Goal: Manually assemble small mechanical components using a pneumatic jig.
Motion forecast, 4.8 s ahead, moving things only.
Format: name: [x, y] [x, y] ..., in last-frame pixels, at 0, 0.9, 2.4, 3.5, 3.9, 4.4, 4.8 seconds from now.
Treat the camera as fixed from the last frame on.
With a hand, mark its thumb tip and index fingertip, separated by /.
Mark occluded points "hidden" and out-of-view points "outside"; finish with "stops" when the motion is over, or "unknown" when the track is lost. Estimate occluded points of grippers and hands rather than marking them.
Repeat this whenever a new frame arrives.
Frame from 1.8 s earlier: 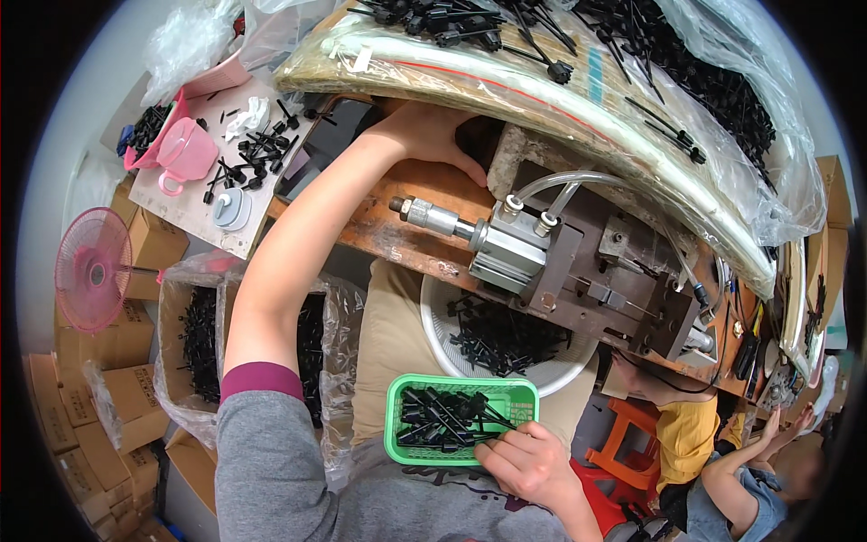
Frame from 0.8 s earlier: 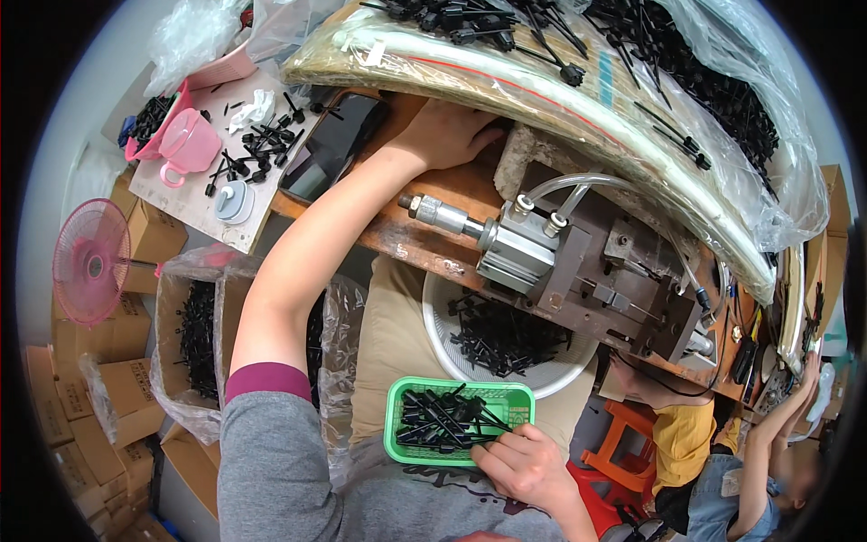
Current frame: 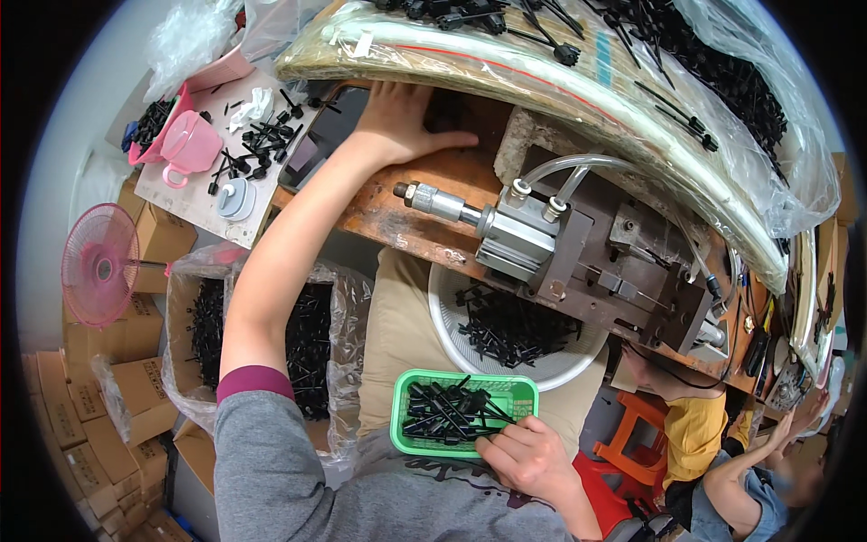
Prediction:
green plastic basket: [463, 415] [463, 415] [470, 388] stops
left hand: [461, 122]/[438, 66] [433, 108]/[424, 94] [455, 424]/[494, 383] [492, 97]/[483, 68] unknown
right hand: [495, 457]/[483, 444] [494, 455]/[485, 447] [491, 437]/[486, 422] [502, 432]/[494, 417] stops

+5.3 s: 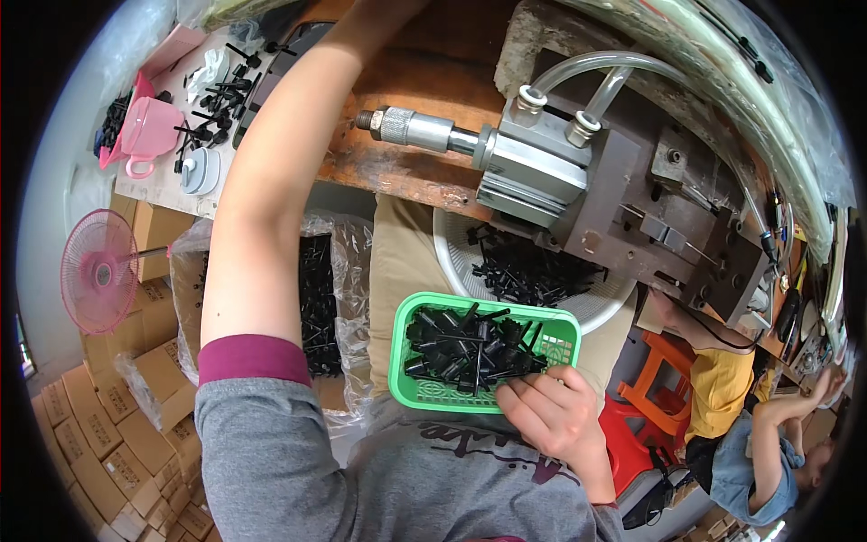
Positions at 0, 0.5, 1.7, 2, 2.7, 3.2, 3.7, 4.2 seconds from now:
green plastic basket: [482, 352] [489, 343] [471, 336] [348, 274] [381, 35] stops
black plastic stem with knob: [740, 47] [740, 47] [740, 47] [740, 47] [740, 47] [740, 47] [721, 44] [765, 61]
left hand: outside [371, 45]/[352, 35] [384, 323]/[403, 276] [245, 287]/[276, 256] [311, 36]/[308, 50] [260, 86]/[246, 70] [482, 338]/[506, 345] [640, 306]/[697, 315]
right hand: [516, 405]/[507, 388] [519, 401]/[511, 383] [510, 391]/[502, 381] [486, 407]/[479, 413] [528, 388]/[564, 404] [636, 378]/[674, 395] [735, 55]/[724, 36] [791, 126]/[789, 104]

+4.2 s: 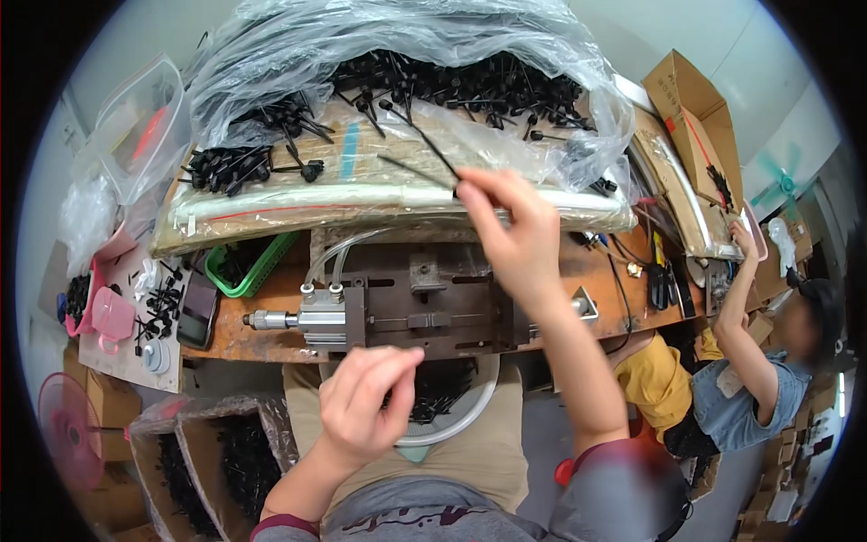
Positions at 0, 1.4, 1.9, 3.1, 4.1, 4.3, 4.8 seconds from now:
black plastic stem with knob: [433, 152] [432, 317] [431, 316] hidden hidden hidden hidden
black plastic stem with knob: [423, 175] [482, 364] [474, 367] [432, 318] hidden hidden hidden
left hand: [406, 365]/[413, 350] [431, 377]/[432, 358] [430, 376]/[433, 357] [408, 472]/[469, 462] outside/[238, 513] unknown
right hand: [468, 192]/[464, 178] [466, 404]/[478, 381] [459, 400]/[469, 383] [431, 375]/[432, 359] outside/[426, 503] outside/[391, 518] [450, 402]/[446, 400]

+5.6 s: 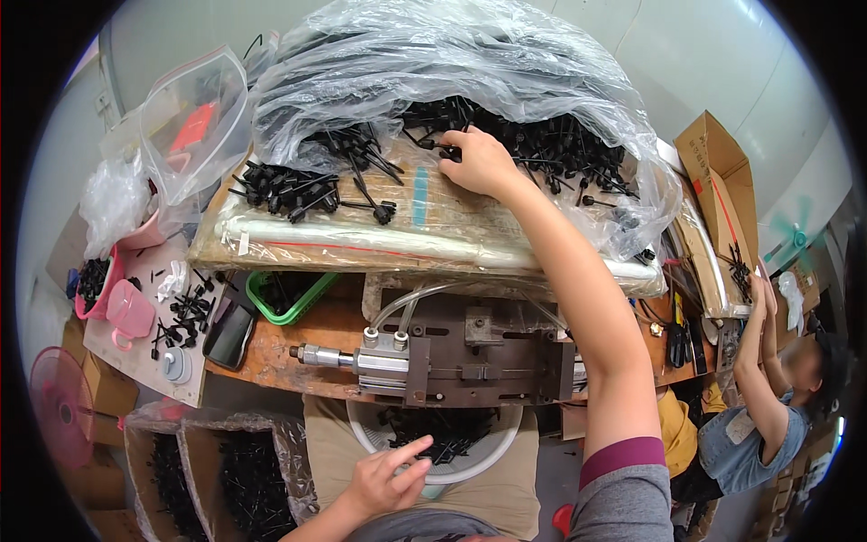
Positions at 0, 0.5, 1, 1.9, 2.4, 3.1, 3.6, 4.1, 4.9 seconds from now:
black plastic stem with knob: hidden hidden [547, 223] [478, 389] [484, 414] [477, 400] [479, 368] [480, 367] hidden
black plastic stem with knob: hidden hidden [542, 218] [515, 321] [493, 387] [503, 425] [551, 408] [544, 400] [481, 372]
black plastic stem with knob: hidden [492, 231] [486, 205] stops
black plastic stem with knob: hidden [462, 225] [466, 199] stops
left hand: [420, 470]/[428, 463] [435, 467]/[440, 459] [449, 472]/[460, 464] [493, 424]/[509, 414] [490, 437]/[489, 412] [477, 446]/[484, 422] [471, 425]/[479, 404] stops
right hand: [442, 164]/[440, 144] [505, 225]/[494, 202] [547, 238]/[543, 228] [501, 421]/[492, 402] [499, 441]/[494, 424] [502, 445]/[511, 420] [544, 429]/[554, 402] [543, 419]/[550, 383] [544, 432]/[560, 398]

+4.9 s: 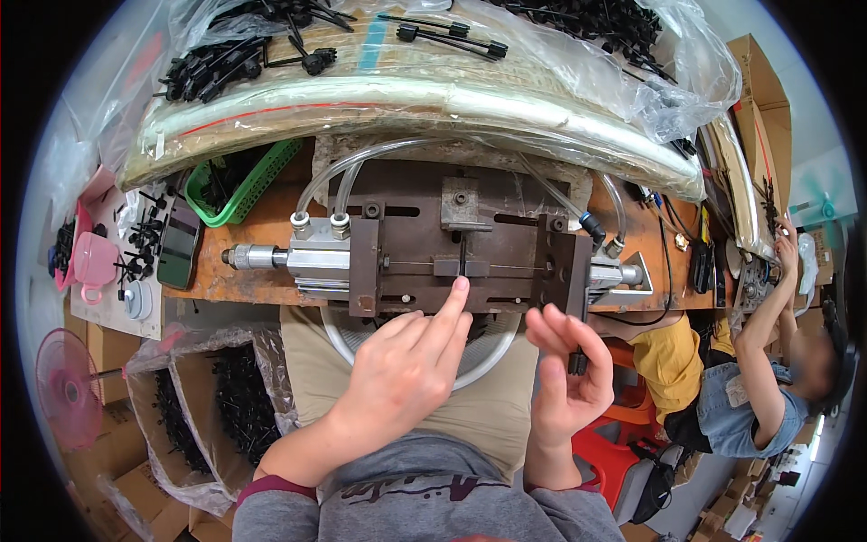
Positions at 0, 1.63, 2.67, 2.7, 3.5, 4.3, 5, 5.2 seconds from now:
black plastic stem with knob: [580, 333] [481, 305] [464, 353] [452, 355] [467, 255] hidden hidden hidden
black plastic stem with knob: [427, 23] [427, 23] [427, 23] [427, 23] [510, 47] [458, 265] [461, 265] [453, 327]
black plastic stem with knob: [467, 43] [467, 43] [467, 43] [467, 43] [530, 42] [539, 285] [493, 315] [482, 301]
black plastic stem with knob: [435, 39] [463, 279] hidden hidden hidden hidden hidden hidden
left hand: [454, 342]/[460, 316] [450, 393]/[465, 357] [431, 416]/[435, 392] [431, 413]/[433, 388] [455, 335]/[459, 316] [452, 349]/[457, 325] [455, 338]/[457, 315] [441, 394]/[442, 370]
right hand: [542, 360]/[566, 316] [485, 319]/[481, 285] [492, 294]/[479, 285] [495, 279]/[484, 267] [533, 81]/[519, 46] [511, 340]/[531, 307] [486, 365]/[495, 344] [480, 352]/[487, 333]

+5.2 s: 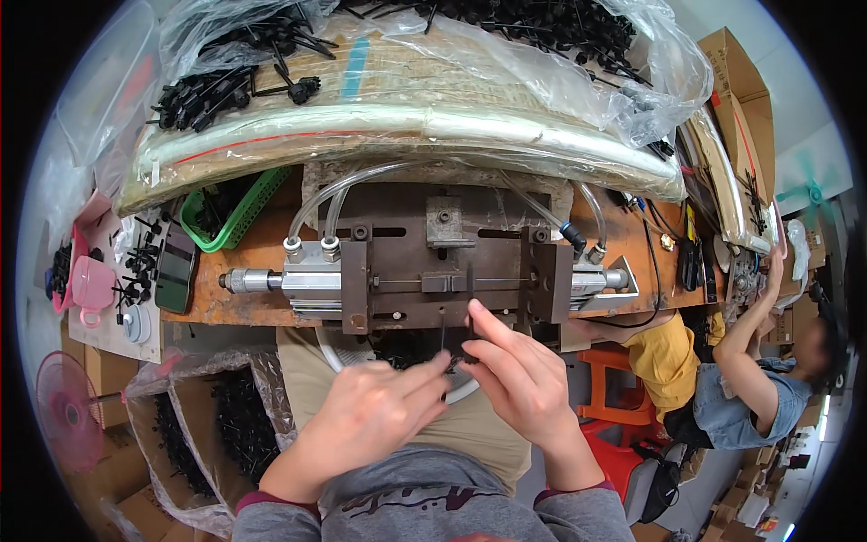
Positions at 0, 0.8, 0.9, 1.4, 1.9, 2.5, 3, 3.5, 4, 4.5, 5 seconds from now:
black plastic stem with knob: [470, 314] [449, 274] [448, 272] [445, 334] hidden hidden hidden hidden hidden hidden hidden
bunch of black plastic stems: [291, 33] [291, 33] [291, 33] [291, 33] [294, 33] [364, 44] [439, 67] [427, 65] stops
left hand: [436, 406]/[435, 383] [450, 441]/[440, 414] [450, 438]/[437, 415] [413, 431]/[397, 417] [399, 432]/[393, 421] [394, 431]/[391, 420] [426, 426]/[432, 408] [402, 413]/[411, 378] [386, 403]/[397, 380] [400, 406]/[407, 389] [408, 407]/[415, 391]
right hand: [472, 364]/[477, 345] [455, 349]/[454, 333] [455, 348]/[454, 332] [450, 376]/[458, 350] [267, 34]/[302, 10] [331, 47]/[337, 25] [466, 69]/[468, 40] [462, 406]/[467, 401] [424, 422]/[435, 418] [427, 423]/[434, 416] [435, 431]/[439, 416]

